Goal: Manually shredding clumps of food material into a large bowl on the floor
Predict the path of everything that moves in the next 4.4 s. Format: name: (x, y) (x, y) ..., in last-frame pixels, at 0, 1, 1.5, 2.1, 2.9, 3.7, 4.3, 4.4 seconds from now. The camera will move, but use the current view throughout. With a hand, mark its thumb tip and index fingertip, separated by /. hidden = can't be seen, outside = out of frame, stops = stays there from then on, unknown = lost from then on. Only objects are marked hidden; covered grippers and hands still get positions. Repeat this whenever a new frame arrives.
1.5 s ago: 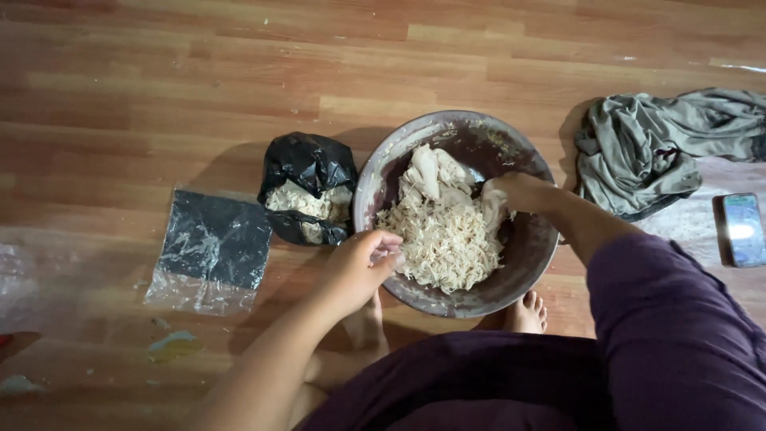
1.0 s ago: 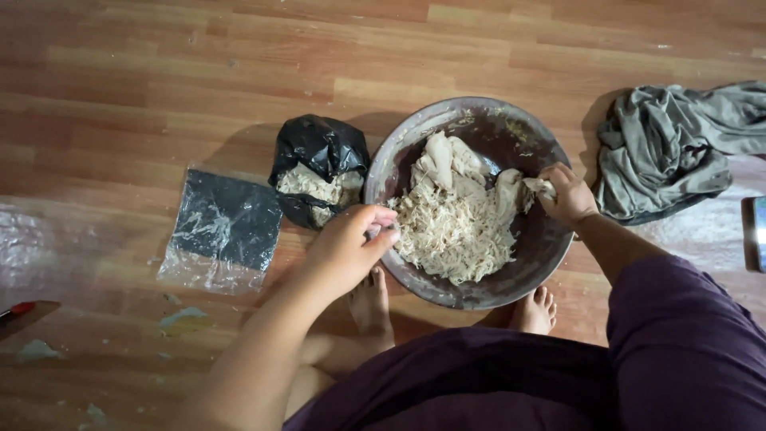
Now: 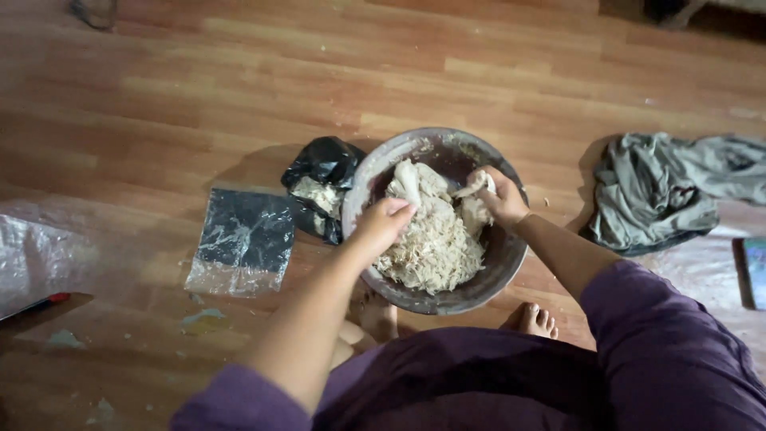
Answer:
piece of cooked chicken: (476, 184) (399, 227) (408, 226) (414, 209) (413, 216) (409, 217) (423, 218) (422, 216)
left hand: (413, 206)/(406, 206) (384, 188)/(399, 196) (399, 201)/(401, 199) (413, 204)/(411, 202) (410, 211)/(402, 197) (407, 204)/(404, 206) (427, 204)/(431, 199) (422, 203)/(426, 199)
right hand: (478, 193)/(472, 179) (407, 216)/(401, 207) (413, 216)/(412, 203) (429, 209)/(422, 191) (426, 209)/(422, 209) (443, 207)/(450, 209) (440, 211)/(438, 199) (446, 203)/(441, 189)

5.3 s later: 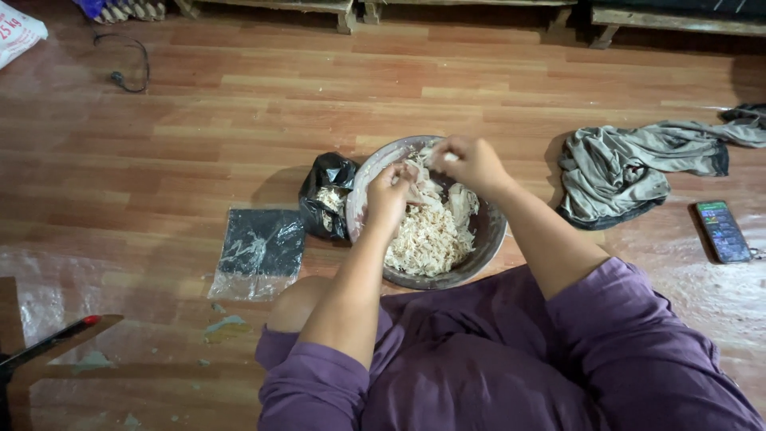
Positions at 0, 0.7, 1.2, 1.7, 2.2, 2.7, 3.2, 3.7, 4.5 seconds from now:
left hand: (414, 173)/(418, 173) (422, 175)/(423, 169) (422, 174)/(422, 167) (416, 183)/(398, 157) (407, 170)/(400, 162) (418, 167)/(419, 166) (409, 161)/(426, 156) (411, 172)/(409, 160) (425, 174)/(422, 180)
right hand: (438, 163)/(438, 155) (436, 168)/(435, 161) (425, 180)/(428, 171) (425, 181)/(427, 161) (431, 160)/(433, 153) (425, 171)/(424, 159) (428, 182)/(417, 161) (421, 172)/(420, 158) (429, 167)/(426, 152)

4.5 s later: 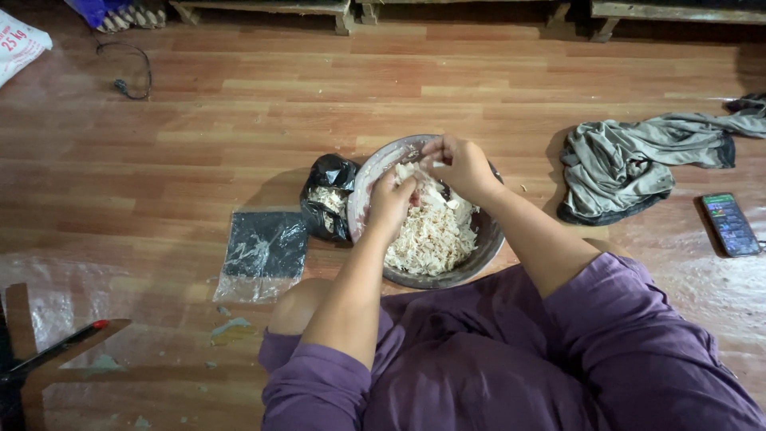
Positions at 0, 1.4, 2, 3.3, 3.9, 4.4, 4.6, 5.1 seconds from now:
piece of cooked chicken: (408, 174) (415, 165) (407, 174) (397, 178) (380, 168) (364, 155) (384, 154) (403, 164)
left hand: (422, 175)/(419, 181) (410, 175)/(404, 163) (414, 177)/(406, 168) (391, 175)/(388, 170) (381, 161)/(380, 154) (379, 152)/(376, 146) (384, 156)/(382, 149) (401, 167)/(403, 163)
right hand: (426, 168)/(423, 153) (436, 155)/(429, 147) (420, 176)/(420, 173) (428, 161)/(421, 166) (408, 197)/(405, 178) (413, 198)/(412, 188) (421, 188)/(421, 178) (419, 178)/(421, 169)

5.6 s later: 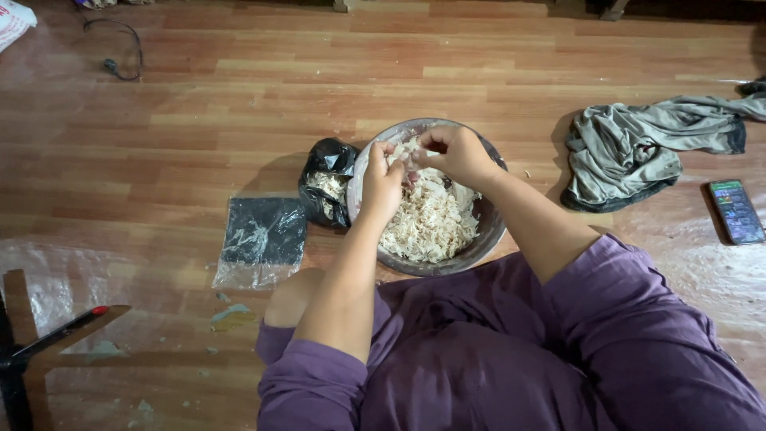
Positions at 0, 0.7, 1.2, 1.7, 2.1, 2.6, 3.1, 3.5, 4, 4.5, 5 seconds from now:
left hand: (410, 160)/(403, 150) (409, 159)/(411, 155) (409, 158)/(410, 154) (407, 157)/(403, 153) (408, 163)/(409, 156) (403, 159)/(404, 153) (404, 157)/(406, 155) (405, 155)/(401, 141) (404, 158)/(402, 167) (407, 161)/(403, 161) (398, 160)/(391, 151)
right hand: (418, 161)/(419, 151) (416, 158)/(420, 146) (418, 162)/(418, 152) (419, 162)/(417, 155) (420, 163)/(419, 154) (423, 157)/(420, 153) (419, 159)/(418, 156) (423, 156)/(418, 146) (420, 149)/(418, 150) (436, 143)/(429, 139) (412, 158)/(413, 150)

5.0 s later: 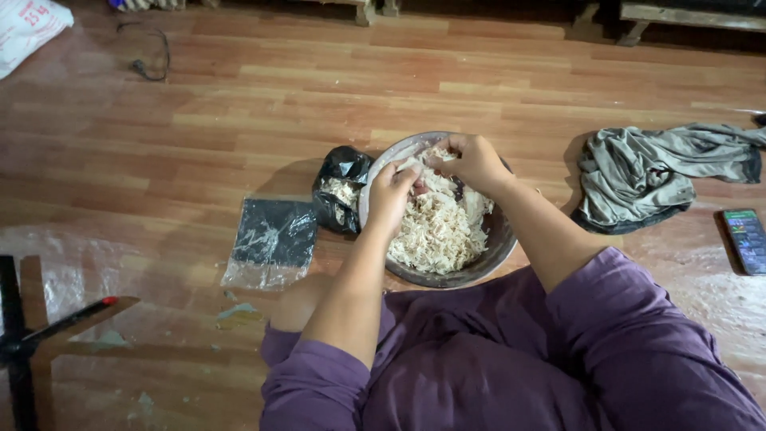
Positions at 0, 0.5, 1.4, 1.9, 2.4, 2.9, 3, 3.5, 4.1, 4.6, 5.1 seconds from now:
large round gray bowl: (439, 210) (439, 210) (439, 210) (444, 190) (446, 166) (445, 175) (445, 176) (445, 181) (440, 188) (446, 191) (448, 190)
large pale chicken chunk: hidden hidden (412, 177) (412, 177) (412, 177) (412, 177) (412, 177) (411, 172) (449, 177) (458, 180) (458, 180)
ragged clump of cooked chicken: hidden hidden hidden (435, 175) (435, 175) (419, 157) (424, 155) (432, 148) (432, 148) (435, 145) (442, 146)
left hand: (417, 168)/(411, 159) (400, 167)/(399, 162) (409, 197)/(405, 191) (416, 200)/(397, 197) (404, 185)/(393, 183) (398, 189)/(391, 184) (395, 190)/(388, 186) (390, 191)/(385, 184) (386, 187)/(381, 184) (382, 189)/(375, 188) (381, 191)/(373, 188)
right hand: (432, 167)/(433, 159) (427, 160)/(414, 153) (443, 188)/(439, 181) (482, 191)/(481, 189) (444, 169)/(441, 169) (424, 175)/(421, 156) (436, 160)/(434, 148) (403, 177)/(402, 166) (439, 168)/(435, 155) (408, 176)/(414, 157) (432, 167)/(434, 158)

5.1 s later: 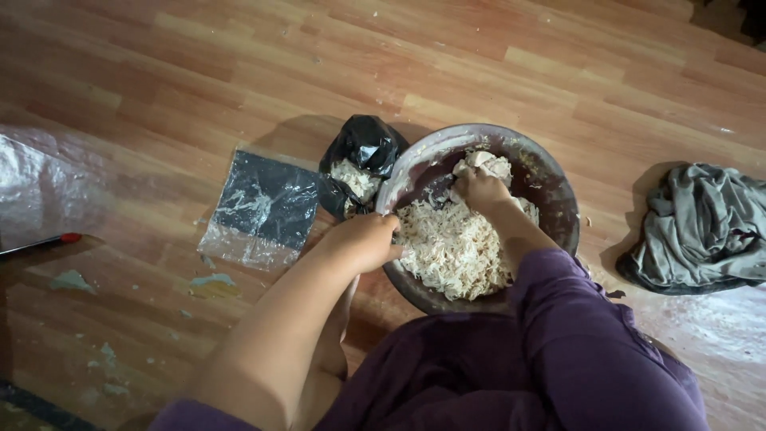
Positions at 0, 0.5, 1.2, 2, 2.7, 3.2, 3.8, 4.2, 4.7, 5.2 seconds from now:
ragged clump of cooked chicken: (483, 166) (459, 165) (477, 241) (482, 235) (473, 239) (476, 239) (480, 244) stops
left hand: (402, 250)/(392, 235) (422, 207)/(409, 194) (485, 244)/(484, 223) (482, 235)/(470, 219) (464, 241)/(470, 225) (475, 247)/(464, 227) (464, 256)/(463, 238) (474, 253)/(464, 237) (472, 247)/(468, 233) (467, 250)/(468, 246)
right hand: (465, 187)/(470, 176) (455, 180)/(453, 160) (488, 265)/(485, 238) (506, 254)/(500, 230) (496, 250)/(489, 235) (501, 256)/(489, 236) (495, 259)/(489, 244) (492, 260)/(492, 244) (488, 260)/(490, 235) (481, 260)/(484, 248)

